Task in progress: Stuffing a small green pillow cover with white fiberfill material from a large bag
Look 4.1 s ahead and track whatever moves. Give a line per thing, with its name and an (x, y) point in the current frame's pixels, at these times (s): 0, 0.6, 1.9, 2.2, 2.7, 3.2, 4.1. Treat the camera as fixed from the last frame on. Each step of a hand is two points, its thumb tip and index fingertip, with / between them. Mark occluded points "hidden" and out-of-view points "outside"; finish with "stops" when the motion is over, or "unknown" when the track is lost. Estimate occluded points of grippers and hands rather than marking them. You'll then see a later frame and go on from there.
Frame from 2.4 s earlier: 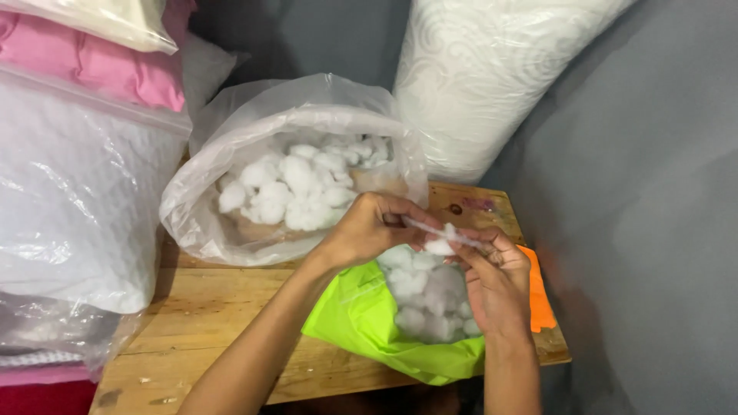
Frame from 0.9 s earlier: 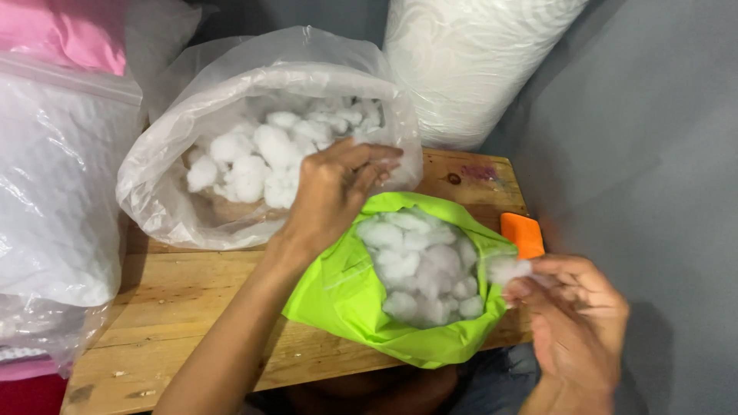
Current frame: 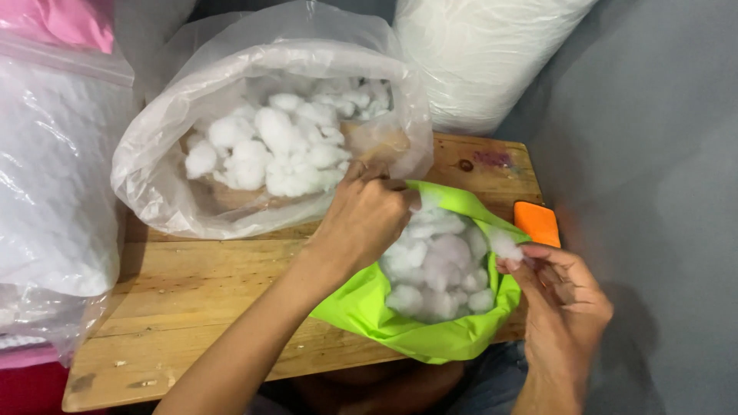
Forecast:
lime green pillow cover: (417, 277) (393, 277) (389, 269) (389, 268) (383, 274) (371, 274) (383, 270)
wispy white fiberfill tuft: (505, 246) (433, 202) hidden hidden hidden hidden hidden
left hand: (399, 210)/(404, 219) (399, 200)/(370, 186) (394, 155)/(397, 154) (399, 162)/(402, 161) (397, 166)/(399, 164) (396, 159)/(395, 159) (398, 161)/(400, 165)
right hand: (511, 257)/(527, 251) (450, 206)/(448, 197) (414, 198)/(401, 187) (406, 188)/(403, 191) (383, 229)/(377, 228) (412, 240)/(407, 230) (411, 244)/(411, 211)

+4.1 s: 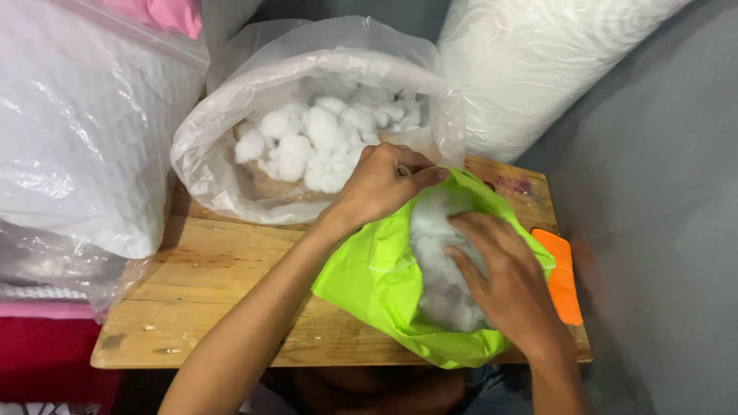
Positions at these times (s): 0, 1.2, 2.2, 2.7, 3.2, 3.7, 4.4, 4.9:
lime green pillow cover: (424, 270) (429, 267) (441, 268) (446, 277) (438, 271) (441, 275) (443, 265) (433, 268)
left hand: (444, 173)/(441, 177) (442, 168)/(443, 169) (451, 184)/(454, 183) (455, 178)/(448, 184) (440, 171)/(434, 174) (434, 189)/(426, 187) (450, 182)/(439, 182) (428, 167)/(419, 168)
right hand: (447, 251)/(449, 221) (432, 228)/(440, 212) (404, 236)/(399, 227) (432, 293)/(428, 262) (442, 276)/(430, 254) (399, 299)/(386, 284) (381, 289)/(371, 282) (399, 291)/(384, 268)

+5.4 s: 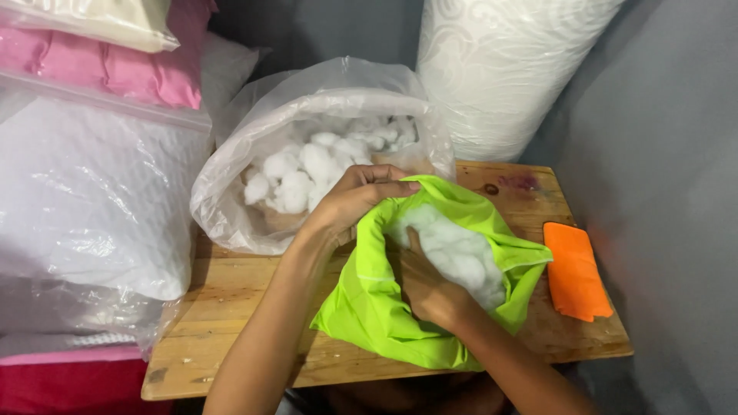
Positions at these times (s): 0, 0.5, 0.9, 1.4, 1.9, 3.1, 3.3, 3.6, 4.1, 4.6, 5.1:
lime green pillow cover: (424, 277) (425, 274) (426, 279) (426, 280) (428, 276) (418, 259) (429, 267) stops
left hand: (417, 186)/(414, 184) (411, 183)/(407, 184) (411, 183)/(409, 184) (413, 180)/(408, 182) (406, 176)/(401, 180) (397, 202)/(379, 200) (412, 191)/(406, 213) (411, 191)/(390, 196) (329, 150)/(318, 153) (335, 174)/(320, 148) (328, 172)/(324, 154)
right hand: (363, 287)/(358, 257) (402, 258)/(405, 227) (402, 264)/(410, 243) (356, 281)/(370, 263) (412, 285)/(402, 239) (479, 197)/(474, 189) (494, 178)/(484, 170) (482, 204)/(495, 175) (385, 404)/(347, 405) (405, 279)/(389, 310) (360, 156)/(357, 146)

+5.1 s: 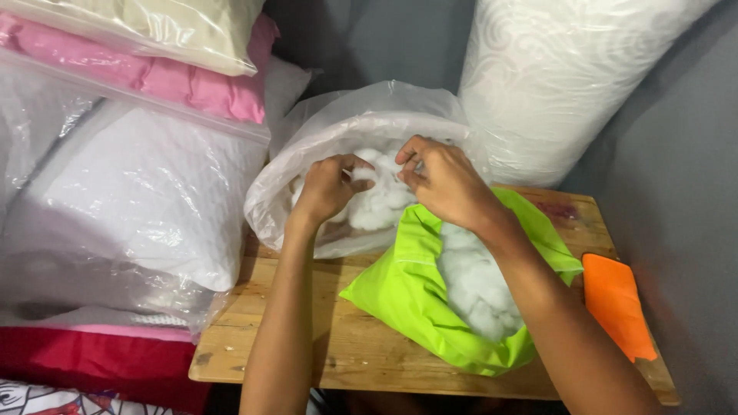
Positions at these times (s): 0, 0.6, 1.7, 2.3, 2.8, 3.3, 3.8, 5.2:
lime green pillow cover: (459, 282) (459, 282) (475, 283) (467, 281) (464, 274) (455, 285) stops
round white fiberfill clump: hidden (373, 147) (563, 186) (489, 221) hidden hidden hidden hidden
left hand: (372, 185)/(370, 168) (381, 189)/(373, 167) (463, 245)/(464, 241) (461, 235)/(443, 229) (435, 191)/(430, 194) (362, 206)/(360, 168) (362, 214)/(363, 192) (454, 217)/(454, 211)
right hand: (405, 173)/(404, 163) (369, 156)/(372, 150) (568, 185)/(594, 175) (494, 218)/(505, 194) (466, 249)/(454, 249) (444, 189)/(435, 177) (384, 171)/(380, 168) (488, 257)/(475, 250)

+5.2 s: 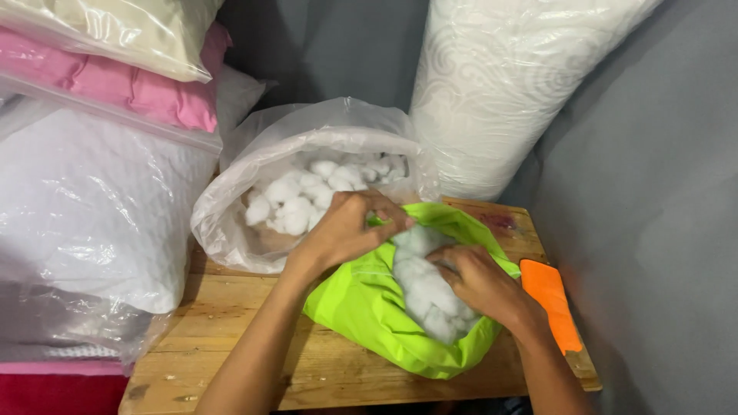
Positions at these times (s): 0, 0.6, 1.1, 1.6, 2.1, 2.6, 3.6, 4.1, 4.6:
small white fiberfill clump: hidden hidden hidden hidden hidden (302, 188) (380, 187) hidden hidden
left hand: (408, 228)/(408, 222) (381, 213)/(375, 213) (365, 179)/(357, 199) (313, 219)/(317, 205) (295, 199)/(294, 181) (304, 204)/(301, 185) (323, 233)/(322, 215) (326, 217)/(324, 197) (316, 227)/(319, 182)
right hand: (440, 266)/(428, 260) (428, 250)/(422, 244) (420, 230)/(416, 223) (349, 208)/(342, 200) (342, 210)/(333, 197) (295, 222)/(304, 199) (386, 190)/(389, 167) (412, 205)/(404, 195) (325, 209)/(324, 197)

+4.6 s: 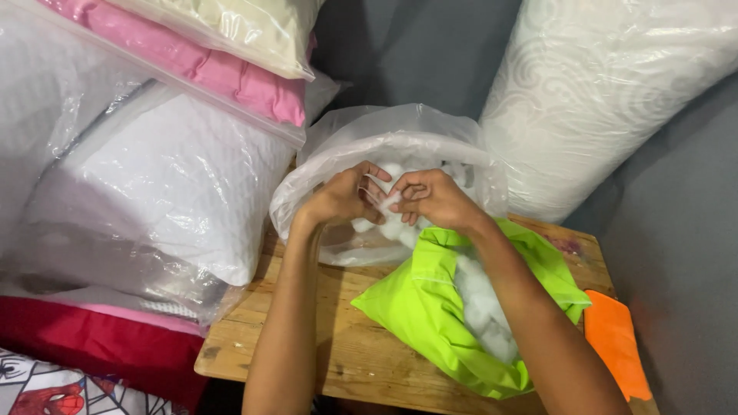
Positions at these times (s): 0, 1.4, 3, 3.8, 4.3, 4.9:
small white fiberfill tuft: (387, 204) (448, 225) hidden hidden hidden hidden
long white fiberfill tuft: hidden hidden hidden (389, 199) (372, 188) (550, 260)
left hand: (379, 226)/(386, 183) (454, 251)/(474, 231) (358, 173)/(355, 151) (395, 188)/(380, 175) (388, 200)/(364, 193) (538, 264)/(535, 246)
right hand: (392, 210)/(391, 198) (579, 313)/(601, 266) unknown

